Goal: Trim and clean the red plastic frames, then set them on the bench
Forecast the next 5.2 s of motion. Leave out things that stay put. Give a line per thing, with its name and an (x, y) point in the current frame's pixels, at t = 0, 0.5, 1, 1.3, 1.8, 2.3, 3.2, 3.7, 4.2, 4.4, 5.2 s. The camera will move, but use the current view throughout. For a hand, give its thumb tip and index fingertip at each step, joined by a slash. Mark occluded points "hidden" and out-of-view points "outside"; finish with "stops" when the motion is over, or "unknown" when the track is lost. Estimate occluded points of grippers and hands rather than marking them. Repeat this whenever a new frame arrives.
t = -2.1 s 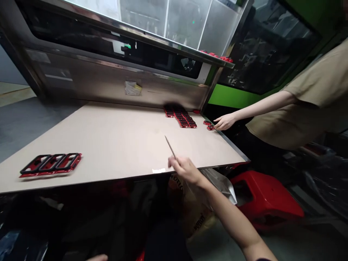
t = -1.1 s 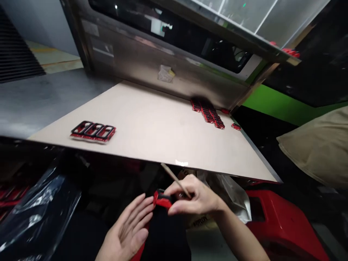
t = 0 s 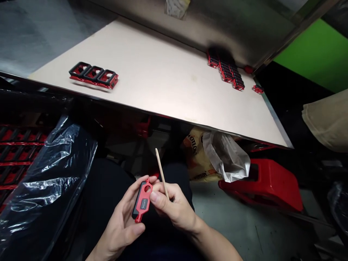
pointed wooden stick: (163, 176) (163, 176) (202, 219) (193, 232) (179, 235) (175, 235) (176, 234) (178, 232) (179, 230) (192, 212) (212, 217)
left hand: (144, 219)/(147, 177) (155, 218)/(146, 181) (151, 208)/(139, 180) (150, 208)/(138, 179) (145, 208)/(136, 179) (147, 207)/(137, 178) (147, 205)/(137, 177) (146, 206)/(138, 178) (151, 209)/(140, 180) (153, 208)/(141, 178) unknown
right hand: (149, 194)/(152, 208) (155, 192)/(155, 209) (172, 219)/(157, 213) (168, 223)/(153, 218) (162, 226)/(151, 223) (163, 226)/(151, 224) (162, 223)/(151, 221) (162, 222)/(151, 220) (168, 225)/(151, 212) (171, 197)/(158, 186) (188, 217)/(170, 213)

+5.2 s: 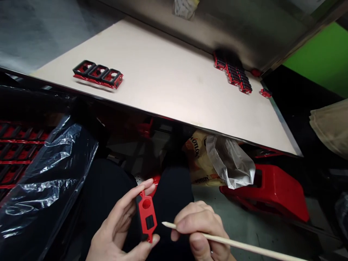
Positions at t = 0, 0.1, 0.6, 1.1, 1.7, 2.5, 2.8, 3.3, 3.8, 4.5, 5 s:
pointed wooden stick: (226, 241) (230, 237) (227, 240) (201, 199) (202, 194) (224, 238) (210, 211) (195, 200) (207, 211) (229, 199) (239, 253)
right hand: (198, 240)/(176, 230) (189, 235)/(170, 229) (174, 233)/(161, 232) (168, 217)/(168, 228) (186, 201)/(178, 210) (177, 225)/(171, 233) (172, 215)/(173, 227) (170, 210)/(168, 220) (179, 220)/(171, 224) (215, 197)/(201, 203) outside/(180, 249)

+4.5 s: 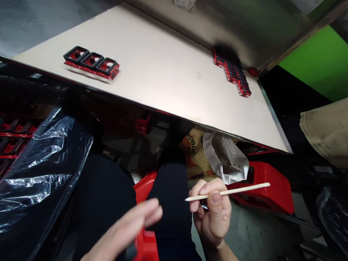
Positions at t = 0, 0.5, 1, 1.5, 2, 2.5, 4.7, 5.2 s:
pointed wooden stick: (227, 192) (238, 242) (222, 233) (213, 214) (222, 217) (219, 219) hidden hidden
right hand: (214, 191)/(199, 196) (200, 260)/(180, 240) (180, 231)/(166, 227) (176, 216)/(165, 219) (187, 215)/(173, 211) (179, 221)/(166, 222) unknown

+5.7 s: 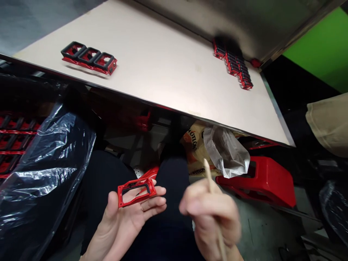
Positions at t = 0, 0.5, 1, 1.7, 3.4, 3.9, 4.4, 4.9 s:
red and black plastic frame: (137, 193) (145, 188) (148, 187) (145, 204) (127, 197) (133, 196) (138, 195) (140, 201)
pointed wooden stick: (216, 214) (173, 210) (179, 205) (198, 215) (143, 173) (145, 174) (147, 174) (151, 178)
metal nail clipper: hidden hidden hidden hidden hidden (160, 197) (174, 223) (160, 216)
left hand: (116, 182)/(155, 184) (134, 173)/(162, 179) (155, 196)/(141, 170) (156, 211)/(143, 178) (137, 200)/(130, 170) unknown
right hand: (183, 214)/(166, 208) (150, 194)/(152, 191) (153, 188)/(154, 200) (175, 190)/(165, 195) (153, 194)/(144, 182) (147, 217)/(146, 193) (158, 237)/(159, 215) (149, 229)/(154, 209)

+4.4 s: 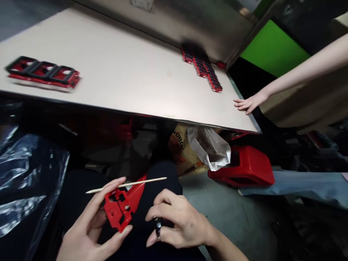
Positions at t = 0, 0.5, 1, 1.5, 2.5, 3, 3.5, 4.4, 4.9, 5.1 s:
red and black plastic frame: (118, 209) (120, 214) (121, 217) (123, 215) (114, 216) (115, 217) (124, 220) (130, 212) (129, 217) (130, 221)
pointed wooden stick: (127, 185) (131, 188) (130, 190) (131, 189) (129, 187) (132, 187) (140, 190) (154, 195) (150, 197) (148, 201)
metal nail clipper: (158, 228) (138, 224) (136, 229) (137, 228) (164, 234) hidden hidden hidden (154, 216) (150, 220)
left hand: (128, 213)/(117, 183) (131, 221)/(121, 186) (131, 225)/(123, 188) (133, 223)/(125, 187) (126, 223)/(115, 186) (130, 222)/(117, 186) (135, 228)/(124, 188) (137, 218)/(135, 186) (132, 212)/(137, 189) (131, 204)/(139, 197)
right hand: (141, 246)/(143, 224) (128, 240)/(131, 218) (127, 242)/(126, 227) (137, 225)/(129, 226) (172, 237)/(163, 225) (145, 209)/(152, 210) (146, 192)/(136, 187) (132, 218)/(143, 212) (133, 220)/(145, 213) (133, 224)/(141, 218)

